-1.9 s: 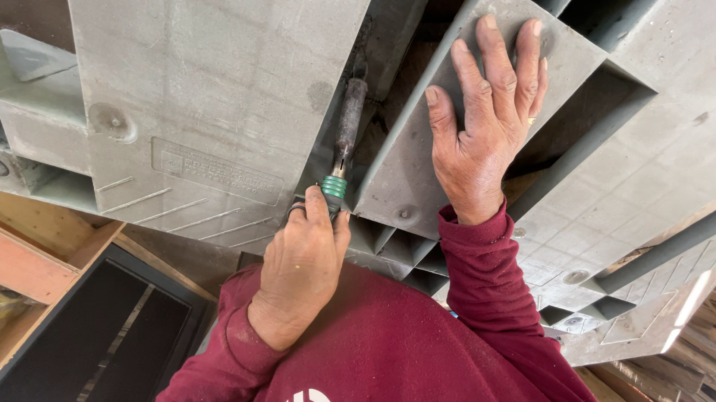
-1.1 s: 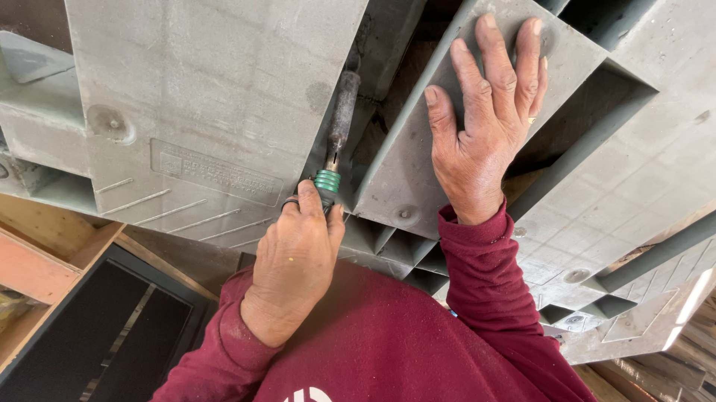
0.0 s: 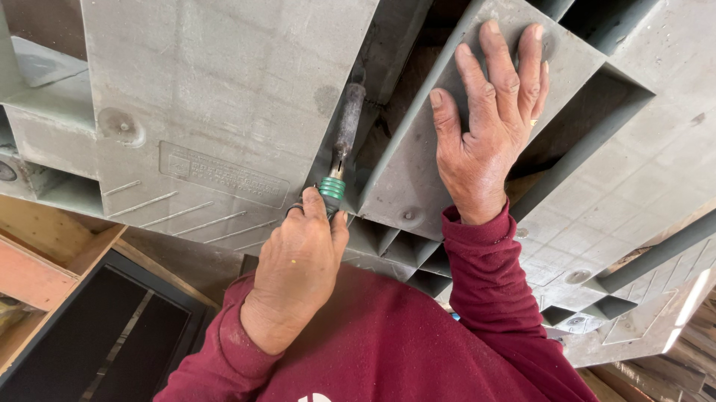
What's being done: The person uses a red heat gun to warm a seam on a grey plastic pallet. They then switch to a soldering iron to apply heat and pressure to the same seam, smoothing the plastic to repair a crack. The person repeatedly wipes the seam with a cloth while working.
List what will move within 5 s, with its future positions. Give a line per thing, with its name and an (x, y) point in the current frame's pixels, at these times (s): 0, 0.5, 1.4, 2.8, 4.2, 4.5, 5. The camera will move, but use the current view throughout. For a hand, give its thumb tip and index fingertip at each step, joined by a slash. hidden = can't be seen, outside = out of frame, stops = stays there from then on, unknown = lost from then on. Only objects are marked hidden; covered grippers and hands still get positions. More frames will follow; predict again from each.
green-handled soldering iron: (332, 186) (325, 199) (359, 187) (370, 175) (370, 183) (369, 183) (371, 190)
left hand: (343, 218)/(307, 195) (335, 229)/(307, 222) (373, 223)/(356, 199) outside outside outside outside
right hand: (433, 89)/(457, 53) (438, 87)/(460, 52) (436, 150)/(438, 134) (347, 234)/(359, 213) (345, 230)/(365, 217) (344, 231)/(365, 217) (343, 234)/(366, 224)

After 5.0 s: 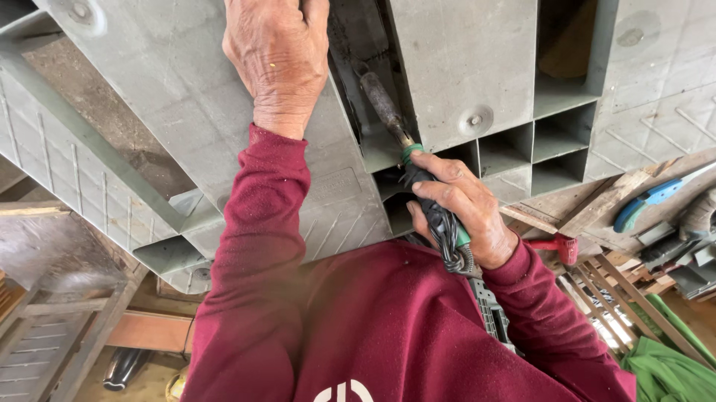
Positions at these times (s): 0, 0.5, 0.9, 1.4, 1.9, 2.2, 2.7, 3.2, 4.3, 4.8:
green-handled soldering iron: (412, 153) (408, 153) (407, 156) (406, 154) (402, 160) (401, 161) (400, 159) (407, 162) (400, 145) (401, 143)
left hand: outside outside outside outside outside outside outside outside (364, 10)/outside (366, 7)/outside
right hand: (412, 205)/(420, 186) (406, 206)/(415, 188) (404, 203)/(414, 186) (403, 206)/(410, 187) (395, 218)/(401, 193) (391, 216)/(400, 194) (372, 206)/(404, 188) (376, 216)/(413, 190) (370, 197)/(404, 176) (369, 198)/(403, 175)

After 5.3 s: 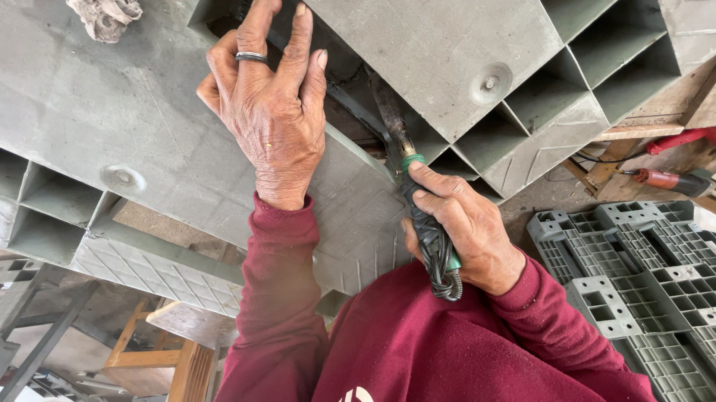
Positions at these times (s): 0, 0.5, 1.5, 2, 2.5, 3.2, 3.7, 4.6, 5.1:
green-handled soldering iron: (413, 163) (414, 158) (412, 174) (416, 165) (415, 177) (416, 179) (417, 182) (423, 179) (424, 176)
right hand: (407, 223)/(423, 197) (407, 217)/(424, 190) (403, 232)/(422, 207) (408, 224)/(426, 200) (414, 234)/(423, 210) (419, 239)/(423, 216) (427, 242)/(422, 221) (447, 238)/(432, 218) (441, 234)/(432, 214)

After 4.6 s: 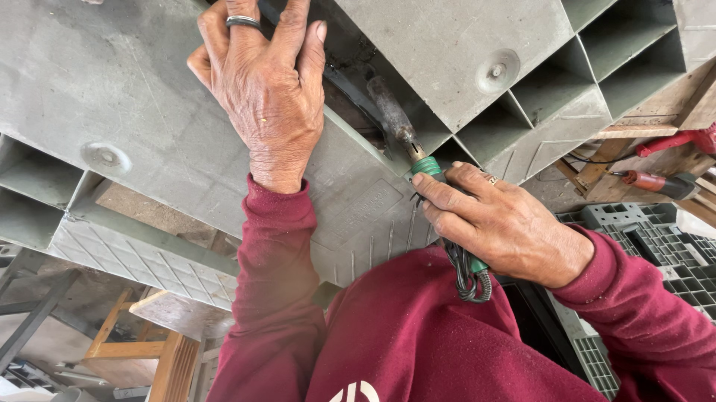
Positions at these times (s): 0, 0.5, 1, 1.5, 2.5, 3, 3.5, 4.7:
green-handled soldering iron: (425, 168) (427, 165) (419, 163) (422, 149) (425, 159) (430, 157) (408, 153) (401, 153)
left hand: (327, 26)/outside (325, 28)/outside (322, 24)/outside (323, 25)/outside (296, 23)/outside unknown
right hand: (450, 230)/(434, 209) (443, 226)/(435, 205) (420, 225)/(427, 197) (416, 211)/(430, 184) (456, 230)/(442, 196) (463, 221)/(447, 194) (445, 218)/(424, 191) (427, 215)/(414, 190)

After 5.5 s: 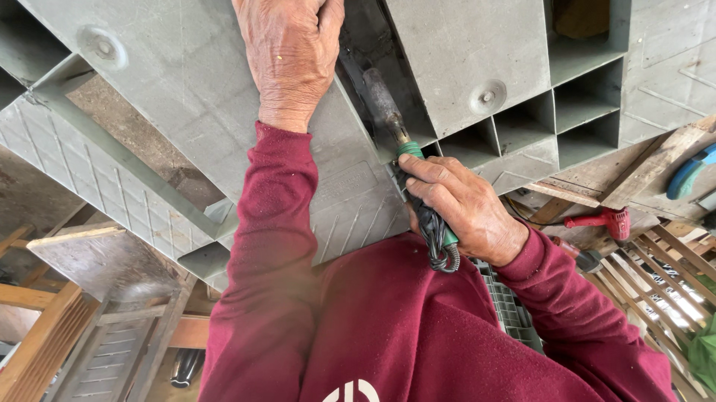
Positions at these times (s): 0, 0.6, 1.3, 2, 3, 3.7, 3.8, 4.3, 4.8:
green-handled soldering iron: (409, 152) (411, 156) (411, 138) (401, 125) (397, 132) (397, 136) (401, 140) (403, 126) (442, 151)
crumpled greyish cloth: hidden hidden hidden hidden hidden hidden hidden outside (313, 122)
right hand: (412, 214)/(413, 183) (414, 221)/(416, 187) (434, 188)/(427, 181) (424, 174)/(415, 166) (411, 180)/(407, 170) (410, 188)/(406, 175) (414, 196)/(406, 177) (417, 194)/(406, 166) (451, 208)/(461, 190)

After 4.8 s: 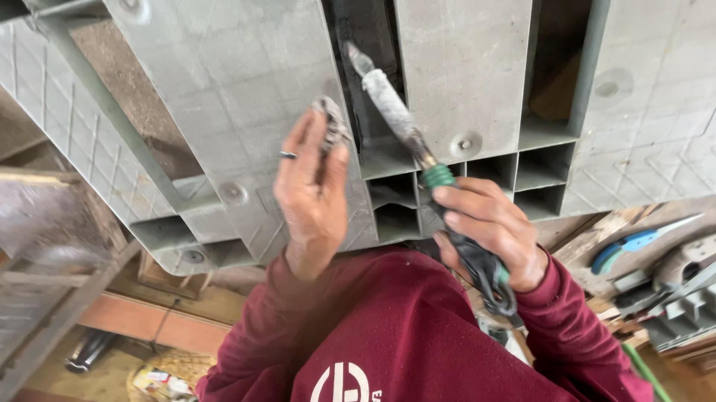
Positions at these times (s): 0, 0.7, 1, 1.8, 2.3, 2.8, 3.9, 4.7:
green-handled soldering iron: (437, 178) (474, 186) (477, 179) (481, 175) (484, 178) (485, 170) (482, 171) (494, 164)
left hand: (338, 143)/(324, 112) (369, 76)/(348, 57) (350, 63)/(347, 50) (364, 80)/(359, 59) (368, 103)/(359, 93) (366, 99)/(366, 92) (394, 94)/(392, 83) (359, 82)/(353, 88)
right hand: (433, 230)/(450, 214) (470, 248)/(502, 231) (478, 237)/(506, 217) (482, 236)/(512, 213) (490, 233)/(515, 211) (491, 230)/(520, 207) (489, 230)/(516, 208) (544, 250)/(542, 189)

